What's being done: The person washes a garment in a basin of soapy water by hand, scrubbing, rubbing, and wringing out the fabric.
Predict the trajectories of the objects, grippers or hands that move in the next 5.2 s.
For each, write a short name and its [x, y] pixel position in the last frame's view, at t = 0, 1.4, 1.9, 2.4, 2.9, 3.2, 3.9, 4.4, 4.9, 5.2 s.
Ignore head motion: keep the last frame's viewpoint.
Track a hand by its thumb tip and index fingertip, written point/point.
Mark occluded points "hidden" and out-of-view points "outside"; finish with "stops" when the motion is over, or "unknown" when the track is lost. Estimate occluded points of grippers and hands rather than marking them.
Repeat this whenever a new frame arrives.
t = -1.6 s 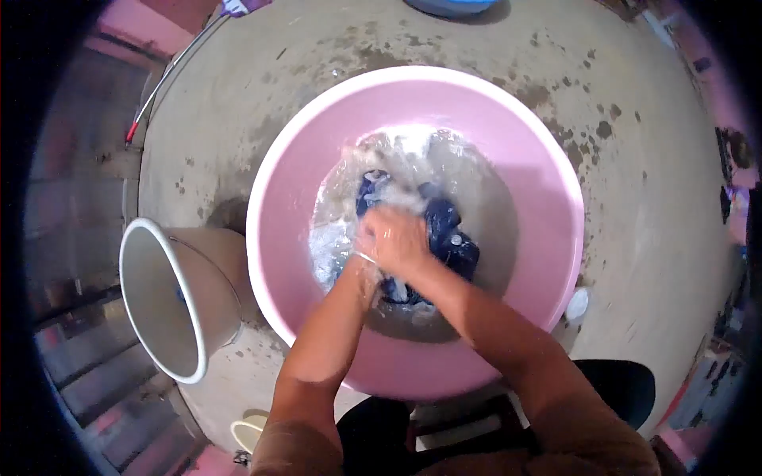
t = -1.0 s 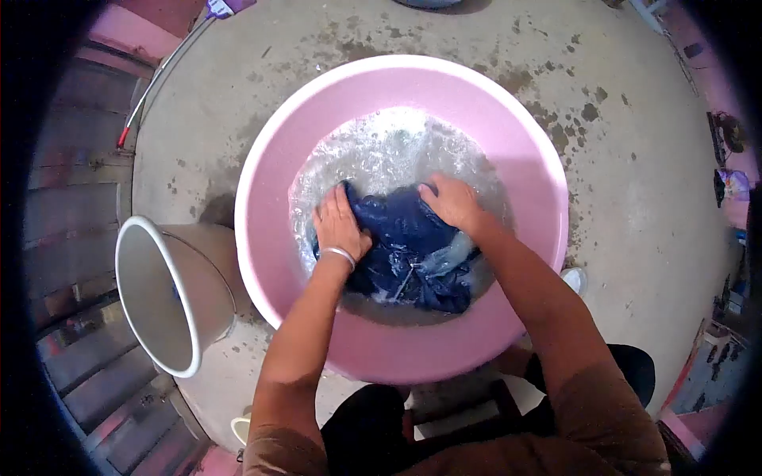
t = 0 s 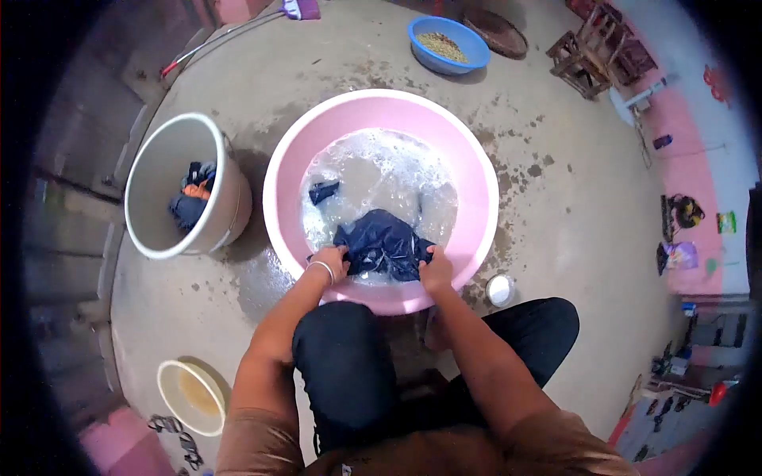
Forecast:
dark blue garment: [383, 245] [390, 246] [395, 246] [410, 221] [395, 226] [380, 203] [385, 218] [371, 222] [376, 222] [384, 204]
left hand: [347, 262]/[346, 249] [375, 268]/[362, 278] [386, 253]/[376, 252] [387, 196]/[382, 196] [366, 181]/[377, 185] [361, 151]/[372, 160] [350, 184]/[355, 186] [347, 177]/[358, 183] [355, 172]/[367, 176] [370, 196]/[364, 191]
right hand: [423, 261]/[431, 251] [428, 235]/[427, 227] [430, 238]/[431, 228] [435, 196]/[433, 194] [367, 183]/[369, 188] [396, 147]/[396, 155] [343, 166]/[345, 172] [363, 167]/[368, 170] [352, 164]/[358, 171] [397, 152]/[404, 148]

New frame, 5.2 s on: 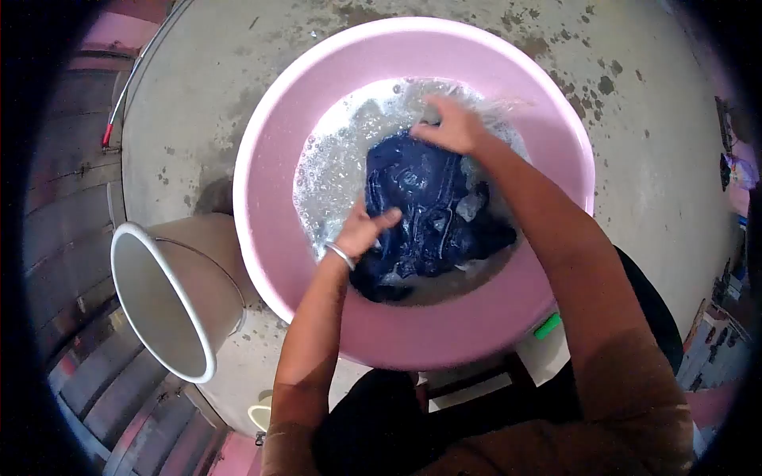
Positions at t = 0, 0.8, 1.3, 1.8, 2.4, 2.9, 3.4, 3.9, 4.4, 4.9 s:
dark blue garment: [423, 212] [415, 224] [405, 220] [437, 230] [412, 191] [424, 192] [426, 238] [437, 256] [417, 288] [411, 203]
left hand: [398, 209]/[387, 193] [362, 175]/[384, 173] [326, 169]/[351, 166] [393, 206]/[399, 205] [363, 175]/[343, 162] [376, 190]/[375, 172] [410, 269]/[402, 252] [421, 298]/[422, 282] [363, 313]/[345, 263] [350, 189]/[352, 191]
right hand: [418, 120]/[425, 104] [385, 147]/[392, 150] [361, 164]/[358, 151] [447, 159]/[454, 161] [407, 141]/[421, 124] [348, 231]/[351, 224] [431, 227]/[430, 195] [492, 353]/[486, 319] [497, 238]/[475, 210] [400, 144]/[411, 125]

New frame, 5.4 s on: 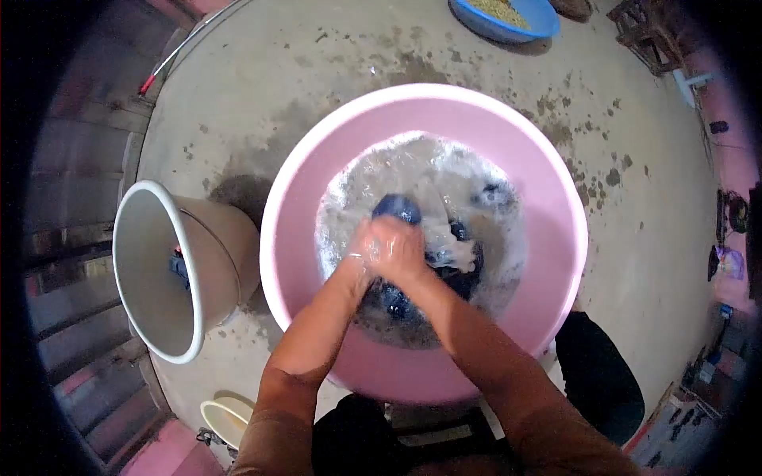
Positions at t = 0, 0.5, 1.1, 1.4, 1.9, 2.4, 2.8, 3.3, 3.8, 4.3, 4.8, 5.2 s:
dark blue garment: [429, 262] [421, 244] [440, 253] [424, 247] [421, 258] [425, 248] [424, 270] [415, 256] [431, 272] [424, 255] [435, 259] [421, 263]
left hand: [388, 226]/[399, 225] [366, 228]/[368, 214] [383, 221]/[396, 219] [369, 215]/[374, 223] [353, 197]/[376, 206] [363, 199]/[358, 197] [346, 196]/[371, 200] [371, 204]/[380, 205] [350, 197]/[372, 209] [375, 210]/[379, 202] [363, 196]/[387, 201] [371, 208]/[382, 209]
right hand: [367, 238]/[374, 236] [420, 183]/[418, 168] [375, 215]/[379, 220] [424, 180]/[428, 164] [341, 283]/[346, 262] [426, 163]/[433, 141] [383, 225]/[383, 224] [408, 175]/[417, 178] [373, 246]/[372, 238] [427, 182]/[435, 188] [366, 256]/[370, 249] [405, 183]/[410, 187]

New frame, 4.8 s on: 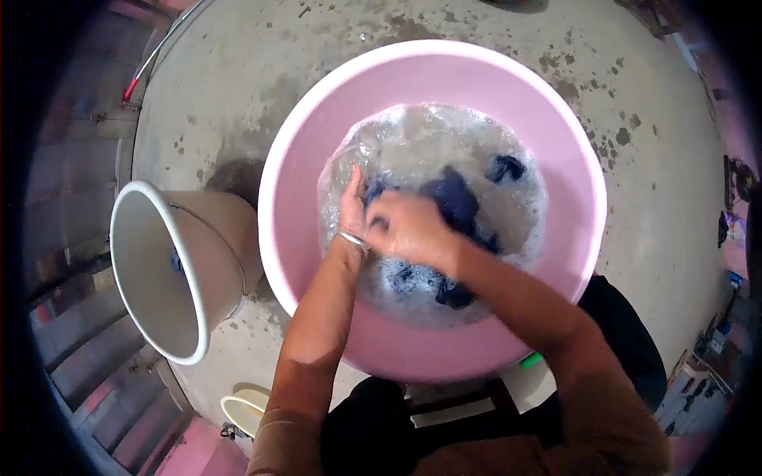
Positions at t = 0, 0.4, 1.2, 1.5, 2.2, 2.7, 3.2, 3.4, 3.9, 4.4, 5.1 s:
dark blue garment: [448, 226] [433, 232] [419, 234] [429, 242] [432, 230] [433, 225] [437, 228] [416, 235] [444, 227] [438, 250] [426, 210]
left hand: [363, 164]/[391, 168] [373, 177]/[386, 177] [373, 211]/[370, 211] [399, 231]/[397, 211] [373, 221]/[374, 215] [384, 219]/[377, 201] [362, 186]/[377, 177] [384, 189]/[411, 195] [360, 188]/[391, 187] [434, 270]/[415, 255] [382, 226]/[371, 223]
right hand: [372, 228]/[376, 221] [408, 147]/[413, 151] [372, 172]/[379, 179] [419, 175]/[427, 171] [447, 204]/[446, 189] [426, 168]/[427, 168] [348, 225]/[356, 222] [398, 153]/[403, 157] [360, 205]/[367, 205] [409, 213]/[420, 210] [471, 152]/[474, 149]

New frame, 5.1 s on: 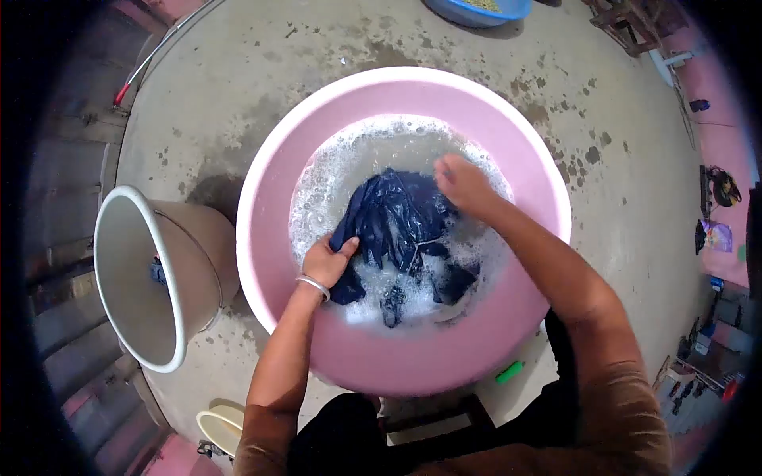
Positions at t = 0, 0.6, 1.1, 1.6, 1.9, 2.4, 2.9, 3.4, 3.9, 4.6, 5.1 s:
dark blue garment: [395, 228] [399, 242] [389, 264] [405, 259] [405, 261] [391, 219] [396, 244] [384, 228] [405, 257] [385, 235] [386, 252]
left hand: [353, 243]/[343, 240] [329, 191]/[348, 194] [350, 248]/[348, 250] [384, 285]/[392, 276] [381, 286]/[390, 271] [357, 204]/[347, 191] [348, 188]/[368, 192] [353, 202]/[346, 187] [336, 205]/[355, 201] [344, 216]/[355, 217] [354, 225]/[376, 226]
right hand: [438, 173]/[442, 170] [322, 239]/[335, 240] [393, 222]/[408, 225] [384, 206]/[380, 197] [435, 232]/[433, 221] [403, 161]/[408, 144] [324, 257]/[332, 242] [411, 159]/[419, 159] [325, 244]/[334, 239] [410, 168]/[413, 169] [381, 181]/[390, 174]

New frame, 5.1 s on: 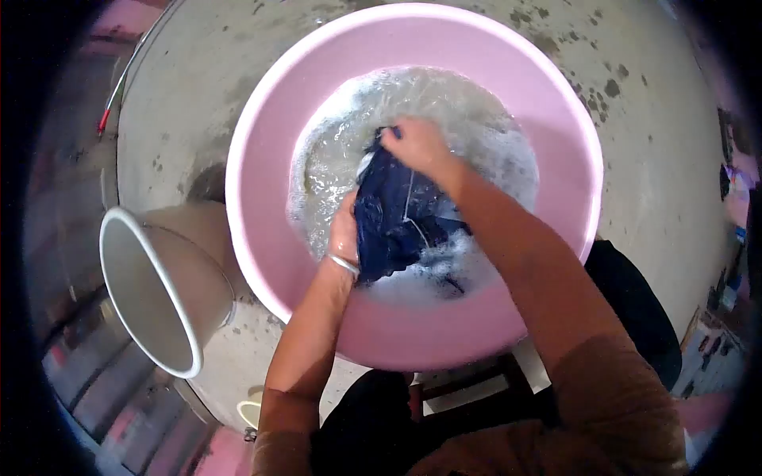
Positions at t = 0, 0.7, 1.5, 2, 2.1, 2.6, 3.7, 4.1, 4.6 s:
dark blue garment: [398, 214] [396, 198] [402, 221] [400, 188] [392, 201] [393, 187] [400, 173] [405, 187] [424, 225]
left hand: [358, 189]/[383, 186] [339, 167]/[345, 165] [355, 167]/[367, 165] [328, 164]/[343, 166] [319, 152]/[349, 153] [335, 158]/[342, 153] [338, 165]/[322, 157] [333, 159]/[369, 162] [410, 231]/[419, 235]
right hand: [380, 137]/[391, 127] [418, 105]/[427, 99] [348, 167]/[362, 165] [400, 135]/[404, 123] [358, 170]/[358, 151] [410, 108]/[424, 115] [413, 115]/[425, 99] [346, 220]/[350, 220] [416, 183]/[422, 180]

